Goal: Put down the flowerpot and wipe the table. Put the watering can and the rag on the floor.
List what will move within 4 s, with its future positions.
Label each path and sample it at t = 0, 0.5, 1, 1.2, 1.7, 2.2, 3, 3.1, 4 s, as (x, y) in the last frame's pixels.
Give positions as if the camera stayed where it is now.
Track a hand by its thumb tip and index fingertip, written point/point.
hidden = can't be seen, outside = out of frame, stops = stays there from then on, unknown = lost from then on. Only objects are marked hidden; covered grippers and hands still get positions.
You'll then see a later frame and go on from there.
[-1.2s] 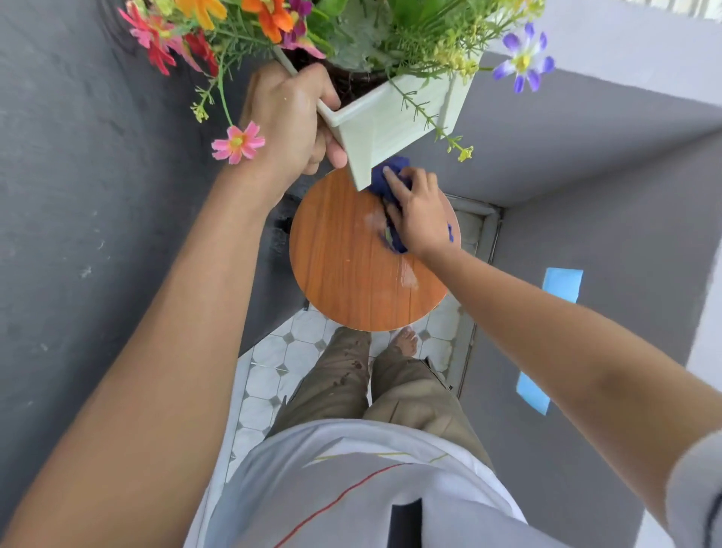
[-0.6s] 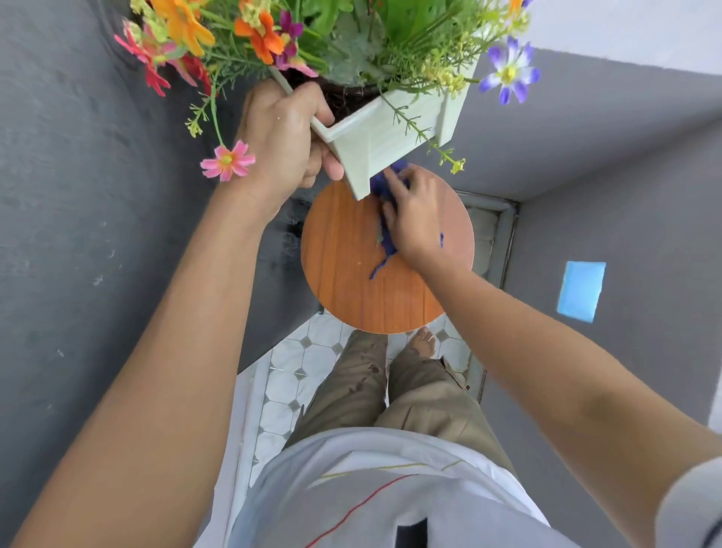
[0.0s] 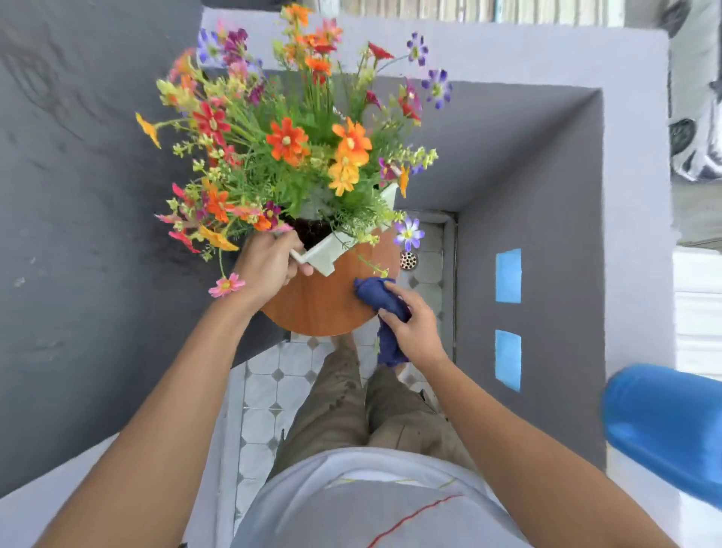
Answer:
white flowerpot with colorful flowers: (316, 186) (332, 242) (314, 264) (308, 257) stops
dark blue rag: (387, 311) (406, 357) (371, 375) (367, 404) outside outside outside outside outside
blue watering can: (668, 427) (668, 427) (668, 427) (668, 427) (668, 427) (668, 427) (710, 444) outside (664, 384)
left hand: (295, 245)/(302, 257) (300, 295)/(304, 315) (267, 299)/(270, 313) (273, 367)/(268, 385) (499, 536)/(485, 484) outside outside outside outside
right hand: (385, 313)/(386, 285) (388, 339)/(397, 283) (357, 353)/(368, 345) (364, 387)/(373, 361) (536, 546)/(491, 472) outside outside outside outside

